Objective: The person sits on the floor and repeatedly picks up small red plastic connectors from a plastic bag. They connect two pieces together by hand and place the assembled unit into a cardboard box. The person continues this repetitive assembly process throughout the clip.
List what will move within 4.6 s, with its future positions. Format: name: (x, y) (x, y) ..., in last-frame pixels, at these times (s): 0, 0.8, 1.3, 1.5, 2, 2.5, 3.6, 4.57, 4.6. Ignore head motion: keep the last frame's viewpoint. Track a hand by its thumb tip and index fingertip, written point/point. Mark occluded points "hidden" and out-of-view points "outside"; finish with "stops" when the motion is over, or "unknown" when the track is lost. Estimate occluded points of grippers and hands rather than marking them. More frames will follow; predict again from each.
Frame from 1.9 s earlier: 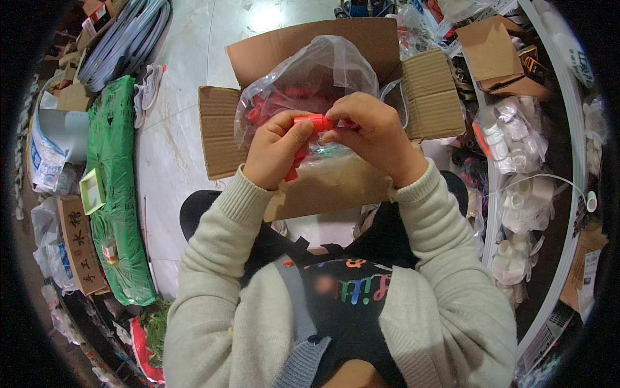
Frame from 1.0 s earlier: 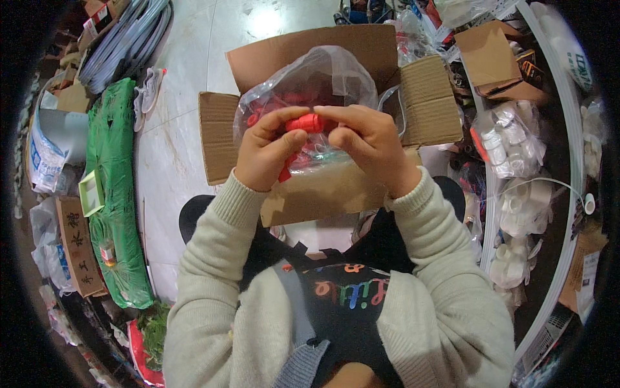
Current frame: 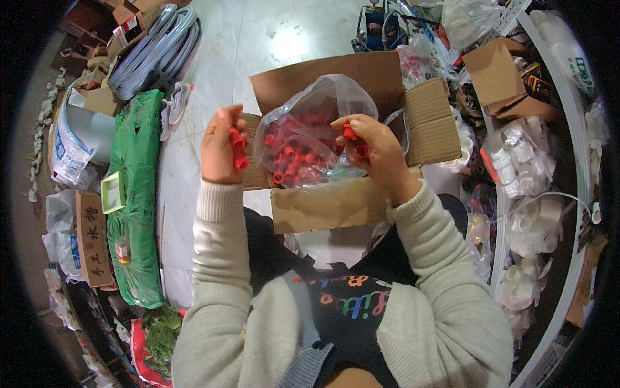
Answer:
red plastic connector: (235, 139) (293, 170) (302, 162) (302, 157) (304, 140) (307, 145) stops
red threaded plug: (349, 132) (315, 174) (321, 153) (324, 144) (327, 140) (329, 137) (323, 144) stops
left hand: (223, 114)/(241, 110) (301, 141)/(300, 135) (293, 140)/(300, 133) (299, 146)/(317, 151) (295, 137)/(318, 137) (308, 147)/(313, 134) (312, 153)/(315, 137) stops
right hand: (357, 119)/(336, 126) (318, 188)/(304, 165) (317, 203)/(310, 181) (322, 181)/(316, 167) (318, 182)/(313, 166) (331, 151)/(327, 127) (327, 156)/(327, 137) (338, 146)/(330, 141) (336, 146)/(329, 139)

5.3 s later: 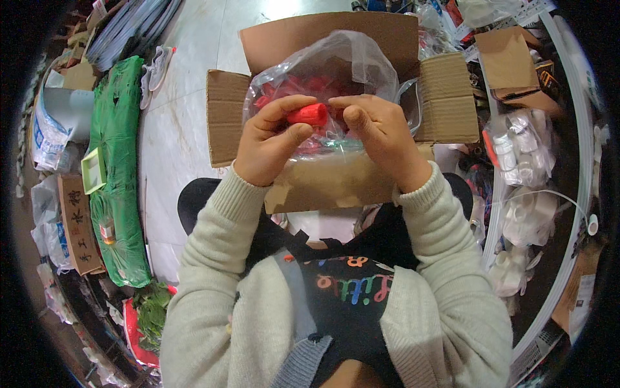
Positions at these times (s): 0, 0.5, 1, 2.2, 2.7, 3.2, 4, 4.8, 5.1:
clear plastic bag: (325, 78) (325, 78) (325, 78) (325, 78) (325, 78) (325, 78) (325, 78) (307, 79) (306, 92)
red plastic connector: hidden hidden (298, 131) (312, 125) (312, 127) (308, 121) (261, 92) hidden hidden
red threaded plug: hidden (355, 140) (344, 129) (333, 124) (332, 125) (326, 121) (276, 88) hidden hidden
left hand: (306, 125)/(308, 99) (229, 78)/(225, 62) (282, 112)/(296, 103) (314, 132)/(318, 118) (315, 134)/(319, 116) (307, 129)/(311, 110) (266, 102)/(264, 80) (338, 115)/(338, 113) (350, 129)/(346, 127)
right hand: (347, 114)/(335, 102) (353, 134)/(336, 115) (335, 139)/(335, 119) (337, 137)/(333, 113) (332, 138)/(335, 121) (342, 134)/(335, 116) (385, 121)/(360, 103) (432, 62)/(424, 72) (423, 83)/(420, 86)

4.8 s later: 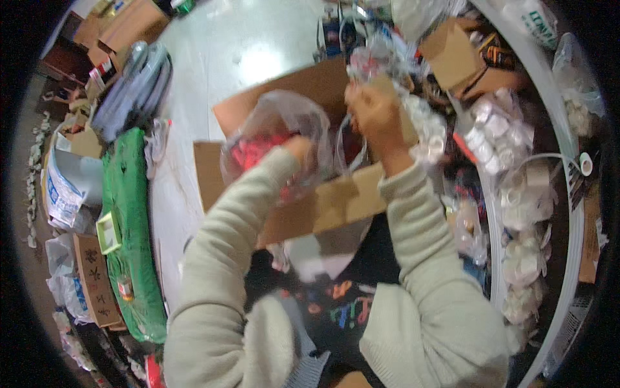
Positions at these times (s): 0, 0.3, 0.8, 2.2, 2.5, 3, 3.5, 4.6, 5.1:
clear plastic bag: (278, 136) (280, 146) (282, 148) (286, 135) (290, 139) (309, 124) (283, 113) (291, 123) (310, 143)
left hand: (309, 160)/(310, 159) (324, 171)/(321, 170) (330, 171)/(325, 170) (324, 169)/(317, 171) (262, 159)/(257, 156) (253, 100)/(252, 110) (199, 84)/(195, 88) (299, 132)/(298, 130) (311, 163)/(307, 164)
right hand: (350, 93)/(352, 103) (350, 113)/(353, 116) (344, 146)/(344, 145) (342, 161)/(341, 160) (343, 159)/(344, 156) (344, 158)/(345, 155) (345, 160)/(346, 155) (345, 171)/(347, 167) (342, 172)/(343, 169)

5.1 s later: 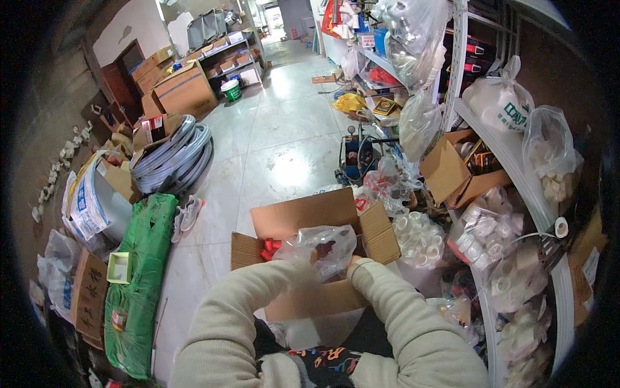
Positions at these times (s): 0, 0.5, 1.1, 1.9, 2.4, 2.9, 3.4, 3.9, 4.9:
clear plastic bag: (320, 250) (316, 253) (317, 244) (312, 231) stops
red plastic tee connector: hidden hidden hidden (282, 255) (272, 275) (266, 288) (265, 289) (262, 274) (256, 270)
red threaded plug: hidden hidden hidden hidden (304, 280) (262, 287) (272, 278) (271, 286) (269, 280)
red plastic connector: hidden hidden hidden (280, 240) (269, 254) (263, 268) (263, 271) hidden hidden
left hand: (319, 266)/(316, 266) (318, 265)/(313, 266) (328, 257)/(326, 250) (274, 239)/(285, 240) (260, 254)/(277, 254) (256, 269)/(268, 271) (254, 270)/(269, 273) (256, 270)/(264, 269) (255, 268)/(257, 265)
right hand: (344, 275)/(345, 273) (347, 274)/(351, 273) (336, 262)/(338, 262) (367, 250)/(359, 250) (304, 274)/(294, 271) (259, 292)/(256, 281) (272, 280)/(270, 273) (274, 293)/(274, 280) (264, 310)/(269, 295)

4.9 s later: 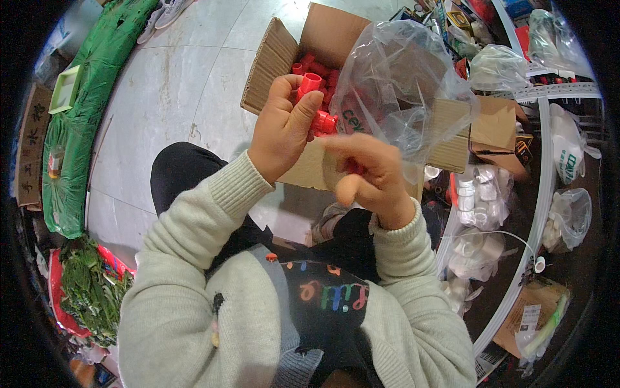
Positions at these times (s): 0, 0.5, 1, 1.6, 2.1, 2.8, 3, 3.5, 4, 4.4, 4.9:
red plastic tee connector: (311, 97) (310, 96) (298, 82) hidden hidden hidden hidden hidden hidden hidden hidden
red plastic connector: hidden hidden hidden (312, 91) (326, 110) (329, 118) (330, 120) (331, 121) (331, 123) (319, 110) (323, 121)
red threaded plug: hidden hidden hidden (350, 132) (361, 125) (352, 121) (354, 123) (351, 124) (351, 129) hidden hidden
red plastic connector: hidden hidden hidden (293, 124) (300, 137) hidden hidden hidden hidden hidden hidden
left hand: (318, 93)/(311, 88) (318, 92)/(312, 86) (307, 80)/(297, 74) (308, 80)/(316, 89) (318, 97)/(323, 99) (334, 118)/(327, 112) (335, 120)/(326, 113) (334, 116)/(326, 120) (333, 130)/(330, 117) (317, 111)/(314, 102) (319, 120)/(321, 105)
right hand: (333, 189)/(326, 151) (336, 139)/(345, 107) (360, 116)/(345, 106) (352, 136)/(344, 123) (343, 136)/(356, 117) (346, 137)/(353, 103) (348, 134)/(357, 112) (349, 135)/(354, 117) (361, 132)/(361, 122) (347, 156)/(339, 123) (363, 152)/(356, 109)

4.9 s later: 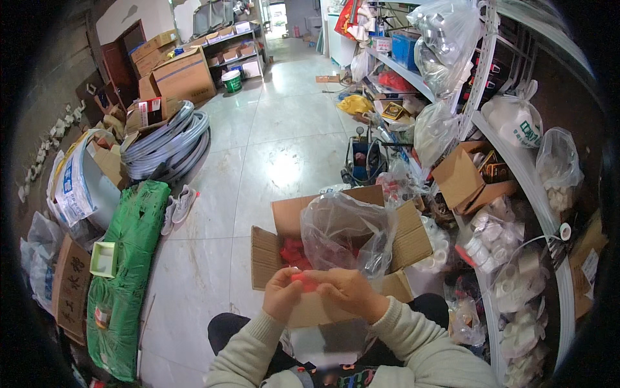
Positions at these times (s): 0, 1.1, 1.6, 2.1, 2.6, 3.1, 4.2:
red threaded plug: hidden hidden hidden (322, 286) (316, 284) (310, 281) (318, 279)
left hand: (300, 281)/(299, 272) (295, 279)/(295, 271) (294, 278)/(294, 271) (297, 275)/(287, 260) (294, 275)/(296, 266) (295, 275)/(291, 258) (302, 281)/(308, 275)
right hand: (319, 292)/(311, 269) (313, 294)/(308, 268) (311, 289)/(304, 275) (315, 287)/(312, 277) (312, 292)/(307, 290) (317, 282)/(313, 272) (319, 283)/(315, 273)

